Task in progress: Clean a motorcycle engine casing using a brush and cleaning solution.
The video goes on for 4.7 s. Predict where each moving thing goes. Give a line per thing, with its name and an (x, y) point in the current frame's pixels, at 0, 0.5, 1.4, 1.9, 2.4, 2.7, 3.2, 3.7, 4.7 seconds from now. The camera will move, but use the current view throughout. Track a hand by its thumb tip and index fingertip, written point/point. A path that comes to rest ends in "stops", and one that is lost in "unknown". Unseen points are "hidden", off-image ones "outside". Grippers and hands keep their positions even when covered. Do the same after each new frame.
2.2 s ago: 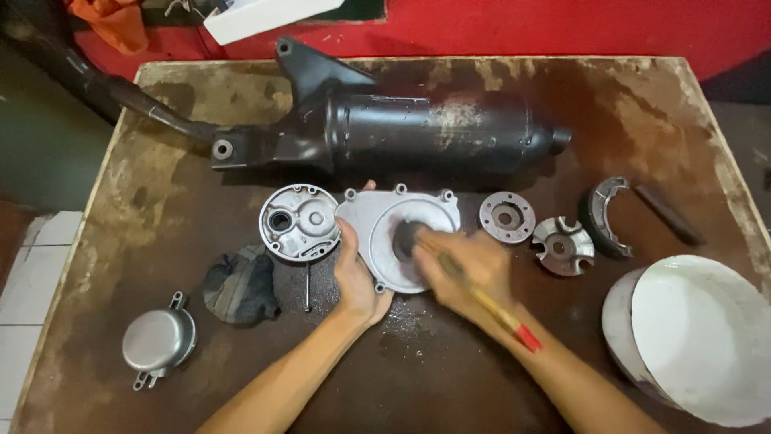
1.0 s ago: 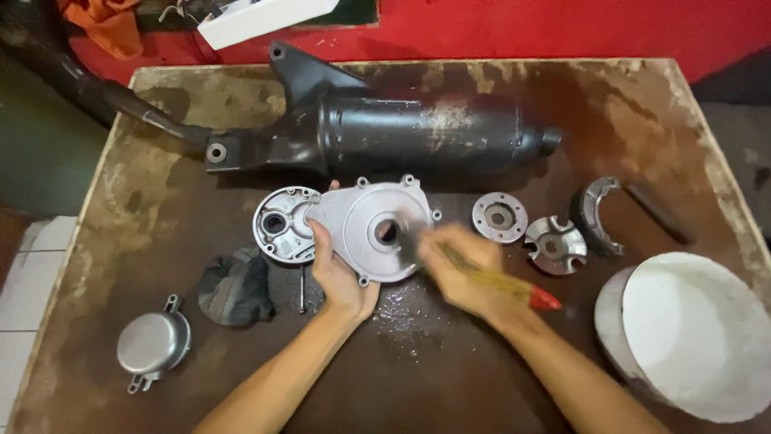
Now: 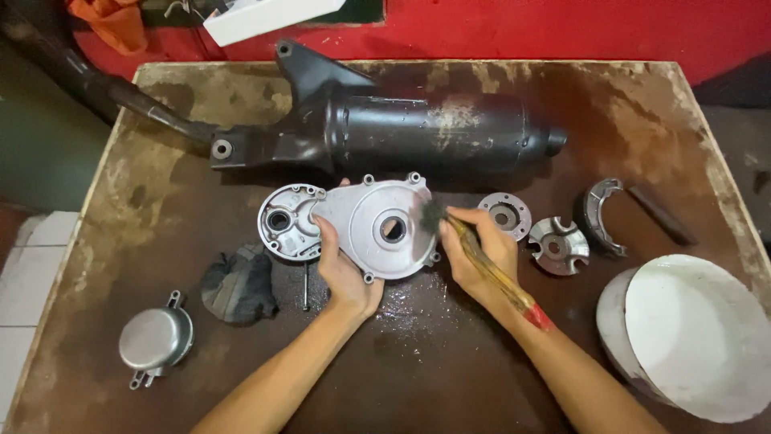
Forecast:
silver ribbed engine casing cover: (379, 228) (380, 229) (382, 228) (380, 230) (384, 229) (385, 229) (385, 229) (388, 233) (396, 230)
yellow brush with red tip: (484, 265) (461, 300) (464, 294) (473, 288) (488, 265) (488, 264) (471, 288) (463, 283) (477, 254)
left hand: (313, 216)/(349, 183) (311, 216)/(348, 184) (313, 213)/(351, 182) (312, 215)/(351, 183) (316, 217)/(355, 183) (318, 216)/(356, 183) (317, 215)/(356, 183) (325, 216)/(363, 185) (333, 214)/(372, 184)
right hand: (435, 239)/(438, 230) (413, 266)/(413, 257) (416, 262)/(413, 256) (431, 240)/(435, 232) (435, 239)/(439, 232) (433, 236)/(438, 230) (417, 255)/(421, 248) (423, 243)/(427, 233) (427, 227)/(435, 221)

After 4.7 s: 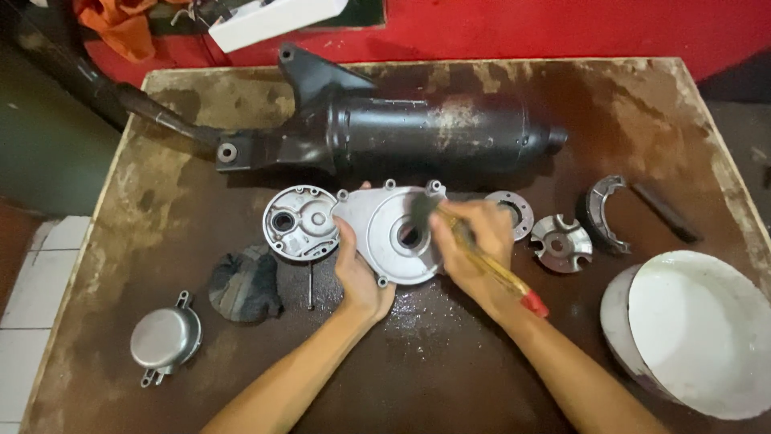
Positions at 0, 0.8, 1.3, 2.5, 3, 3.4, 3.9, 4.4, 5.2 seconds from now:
yellow brush with red tip: (477, 256) (466, 284) (466, 305) (465, 300) (472, 278) (462, 298) (479, 273) (488, 263) (464, 297)
left hand: (333, 219)/(372, 188) (325, 221)/(365, 189) (321, 222)/(359, 190) (319, 221)/(356, 188) (324, 220)/(360, 192) (325, 222)/(362, 193) stops
right hand: (427, 229)/(435, 223) (419, 249)/(425, 242) (425, 259)/(429, 254) (417, 260)/(420, 251) (430, 239)/(435, 232) (416, 263)/(418, 250) (433, 239)/(441, 229) (437, 238)/(446, 232) (419, 260)/(423, 249)

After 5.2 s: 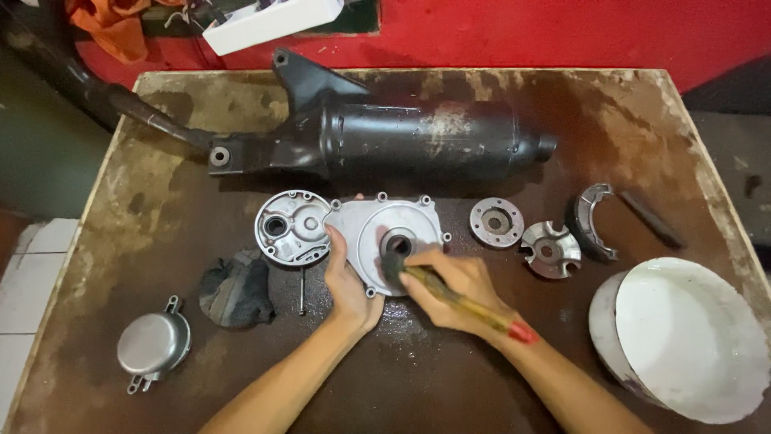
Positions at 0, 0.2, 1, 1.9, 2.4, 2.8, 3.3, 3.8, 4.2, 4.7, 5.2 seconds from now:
yellow brush with red tip: (459, 301) (471, 278) (482, 276) (465, 279) (477, 266) (453, 291) (473, 274) (467, 278) (459, 287) (468, 270) (441, 298)
left hand: (324, 226)/(363, 198) (324, 226)/(360, 199) (325, 228)/(364, 199) (329, 226)/(366, 197) (331, 226)/(369, 197) (332, 227)/(370, 200) (334, 226)/(373, 198) (334, 227)/(376, 198) (332, 227)/(371, 200) (334, 226)/(373, 196) (342, 230)/(380, 204)
right hand: (414, 264)/(418, 254) (430, 241)/(438, 233) (430, 249)/(438, 242) (424, 240)/(437, 236) (428, 237)/(438, 229) (417, 251)/(426, 242) (428, 236)/(440, 227) (415, 252)/(426, 237) (416, 250)/(429, 237) (421, 243)/(432, 229) (391, 270)/(398, 256)

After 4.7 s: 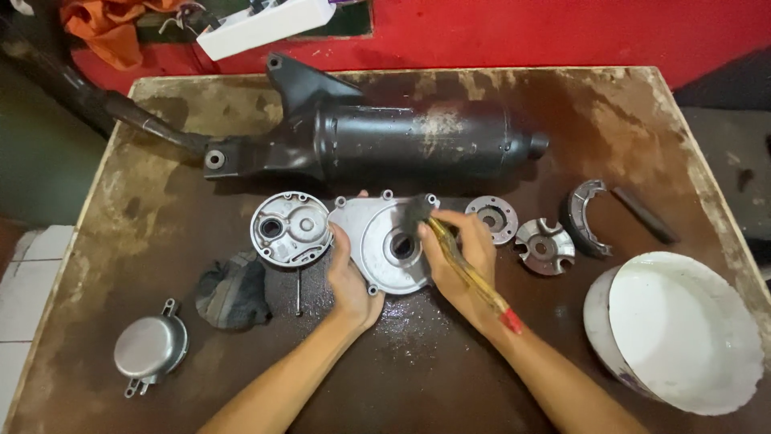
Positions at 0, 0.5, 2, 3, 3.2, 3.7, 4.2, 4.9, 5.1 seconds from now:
silver ribbed engine casing cover: (389, 241) (395, 243) (398, 245) (378, 239) (382, 245) (380, 250) (360, 252) (390, 241) (379, 238)
yellow brush with red tip: (464, 266) (437, 294) (488, 278) (482, 274) (470, 299) (478, 294) (709, 301) (505, 242) (495, 266)
left hand: (329, 224)/(368, 194) (337, 227)/(376, 202) (373, 212)/(373, 190) (350, 212)/(384, 181) (361, 217)/(384, 184) (354, 215)/(389, 189) (320, 214)/(367, 188) (367, 208)/(400, 182) (349, 205)/(385, 176)
right hand: (417, 240)/(428, 226) (387, 267)/(394, 253) (441, 254)/(446, 244) (418, 252)/(419, 245) (415, 260)/(418, 251) (431, 258)/(436, 240) (634, 283)/(650, 286) (439, 230)/(450, 224) (427, 237)/(434, 236)

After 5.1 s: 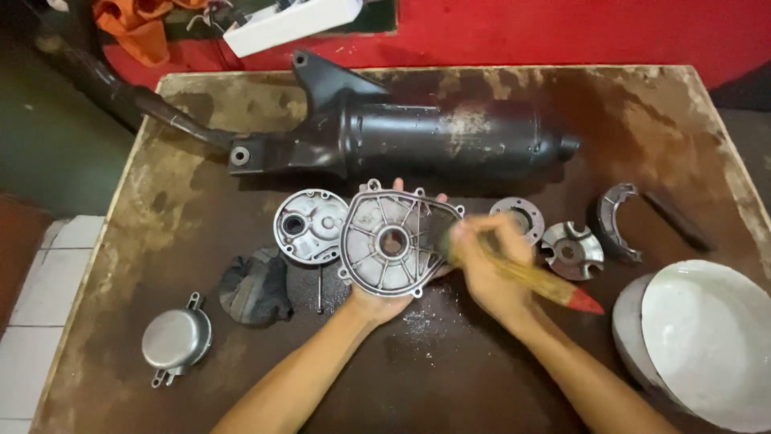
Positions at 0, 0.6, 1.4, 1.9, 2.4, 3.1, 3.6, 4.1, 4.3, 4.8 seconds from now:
yellow brush with red tip: (516, 270) (518, 260) (511, 268) (493, 298) (486, 306) (508, 268) (492, 295) (479, 311) (500, 275) (485, 293)
left hand: (367, 206)/(403, 177) (366, 211)/(398, 178) (372, 217)/(398, 181) (383, 222)/(404, 185) (379, 219)/(405, 183) (372, 218)/(394, 180) (376, 221)/(399, 180) stops
right hand: (445, 239)/(452, 238) (457, 234)/(461, 232) (452, 244)/(454, 239) (440, 255)/(447, 246) (435, 254)/(440, 243) (448, 242)/(452, 232) (440, 251)/(445, 241) (431, 260)/(437, 247) (446, 241)/(450, 229) (430, 255)/(433, 245)

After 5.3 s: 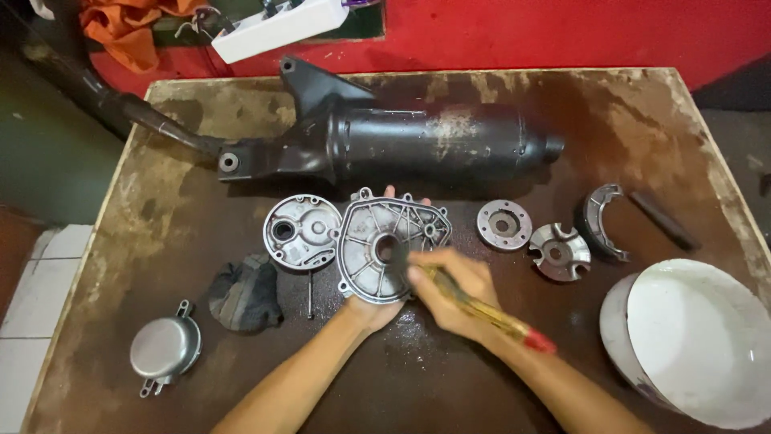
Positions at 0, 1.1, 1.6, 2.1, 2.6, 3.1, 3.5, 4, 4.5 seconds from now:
yellow brush with red tip: (472, 307) (477, 311) (497, 278) (496, 281) (477, 312) (471, 306) (483, 302) (472, 312) (491, 282)
left hand: (381, 225)/(396, 189) (368, 225)/(389, 191) (372, 230)/(383, 188) (368, 228)/(383, 188) (368, 232)/(383, 189) (382, 233)/(387, 192) (374, 232)/(385, 190) (364, 224)/(384, 190) (376, 232)/(387, 192)
right hand: (419, 259)/(422, 246) (431, 259)/(434, 250) (445, 241)/(450, 231) (430, 256)/(433, 246) (424, 270)/(427, 256) (424, 263)/(430, 253) (426, 262)/(429, 250) (423, 266)/(427, 253) (431, 252)/(439, 240)

